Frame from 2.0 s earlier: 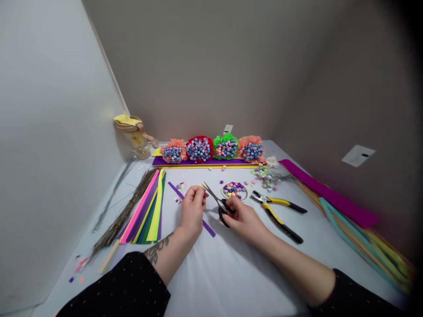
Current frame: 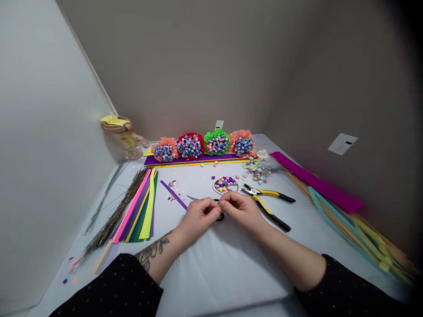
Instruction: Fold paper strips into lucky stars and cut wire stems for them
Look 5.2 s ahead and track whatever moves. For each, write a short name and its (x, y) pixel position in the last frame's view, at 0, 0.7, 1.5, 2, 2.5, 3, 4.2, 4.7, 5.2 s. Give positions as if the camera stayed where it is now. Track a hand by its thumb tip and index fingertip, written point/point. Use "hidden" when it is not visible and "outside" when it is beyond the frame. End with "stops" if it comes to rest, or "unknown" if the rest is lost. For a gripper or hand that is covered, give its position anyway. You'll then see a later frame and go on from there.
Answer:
left hand: (220, 208)/(221, 215) (218, 203)/(217, 209) (217, 205)/(219, 210) (216, 205)/(217, 210) (216, 204)/(216, 211) (214, 203)/(214, 209) (216, 204)/(217, 211) stops

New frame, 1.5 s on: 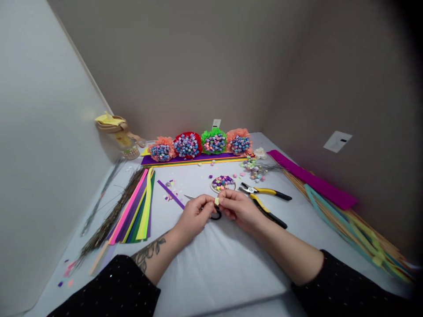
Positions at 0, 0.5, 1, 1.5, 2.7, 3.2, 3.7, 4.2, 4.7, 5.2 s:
left hand: (214, 204)/(216, 208) (213, 204)/(214, 209) (213, 203)/(213, 210) (211, 202)/(211, 208) (213, 203)/(214, 210) (214, 201)/(214, 209) (216, 202)/(214, 209) (216, 202)/(215, 210) (216, 203)/(215, 209) (214, 203)/(217, 199)

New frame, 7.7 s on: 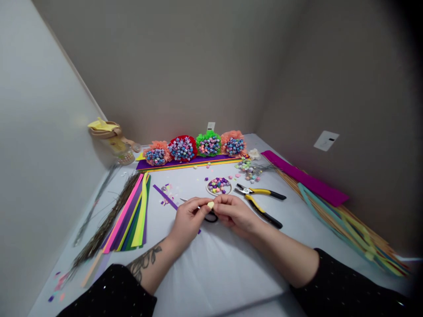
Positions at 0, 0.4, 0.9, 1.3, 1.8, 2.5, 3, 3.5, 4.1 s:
left hand: (209, 206)/(214, 203) (209, 207)/(214, 204) (210, 207)/(215, 204) (211, 208)/(218, 205) (211, 206)/(218, 202) (209, 204)/(217, 199) (210, 205)/(214, 202) (208, 204)/(210, 207) (207, 208)/(210, 212)

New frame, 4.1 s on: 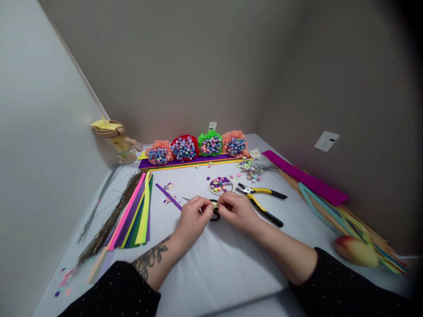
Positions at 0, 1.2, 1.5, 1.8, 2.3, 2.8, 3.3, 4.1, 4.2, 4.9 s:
black-handled scissors: (203, 206) (203, 206) (203, 206) (208, 209) (215, 195) (208, 195) (213, 201) (210, 213) stops
pale yellow folded paper star: (215, 204) (211, 203) (210, 199) (204, 195) (203, 195) (197, 191) (196, 190) (213, 202) stops
left hand: (209, 206)/(213, 210) (213, 205)/(215, 200) (211, 201)/(211, 196) (206, 195)/(204, 193) (202, 195)/(201, 190) (198, 192)/(195, 190) (196, 191)/(193, 191) (209, 204)/(211, 202) (209, 205)/(212, 203) (214, 205)/(217, 200)
right hand: (222, 205)/(221, 211) (224, 202)/(223, 206) (219, 205)/(216, 206) (214, 219)/(214, 211) (219, 203)/(225, 205) (217, 209)/(216, 201) (219, 206)/(225, 204) (217, 205)/(218, 207) stops

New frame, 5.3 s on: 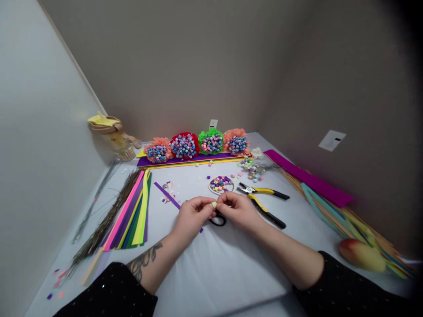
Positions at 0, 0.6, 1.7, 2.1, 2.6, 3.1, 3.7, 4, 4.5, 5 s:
left hand: (216, 205)/(217, 203) (215, 207)/(218, 204) (213, 206)/(213, 211) (217, 207)/(219, 200) (217, 208)/(218, 203) (218, 212)/(219, 204) (216, 209)/(217, 212) stops
right hand: (216, 206)/(219, 208) (221, 206)/(221, 210) (217, 204)/(220, 207) (215, 204)/(221, 209) (216, 206)/(221, 209) (216, 210)/(220, 209) (219, 213)/(224, 212) stops

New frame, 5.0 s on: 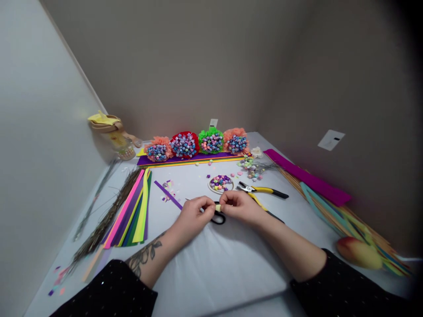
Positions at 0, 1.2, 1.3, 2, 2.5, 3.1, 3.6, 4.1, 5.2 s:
left hand: (213, 208)/(216, 213) (210, 210)/(213, 214) (210, 210)/(213, 213) (212, 204)/(212, 209) (214, 208)/(216, 211) (215, 211)/(221, 205) (213, 211)/(219, 208) (214, 209)/(219, 203) (214, 207)/(219, 203)

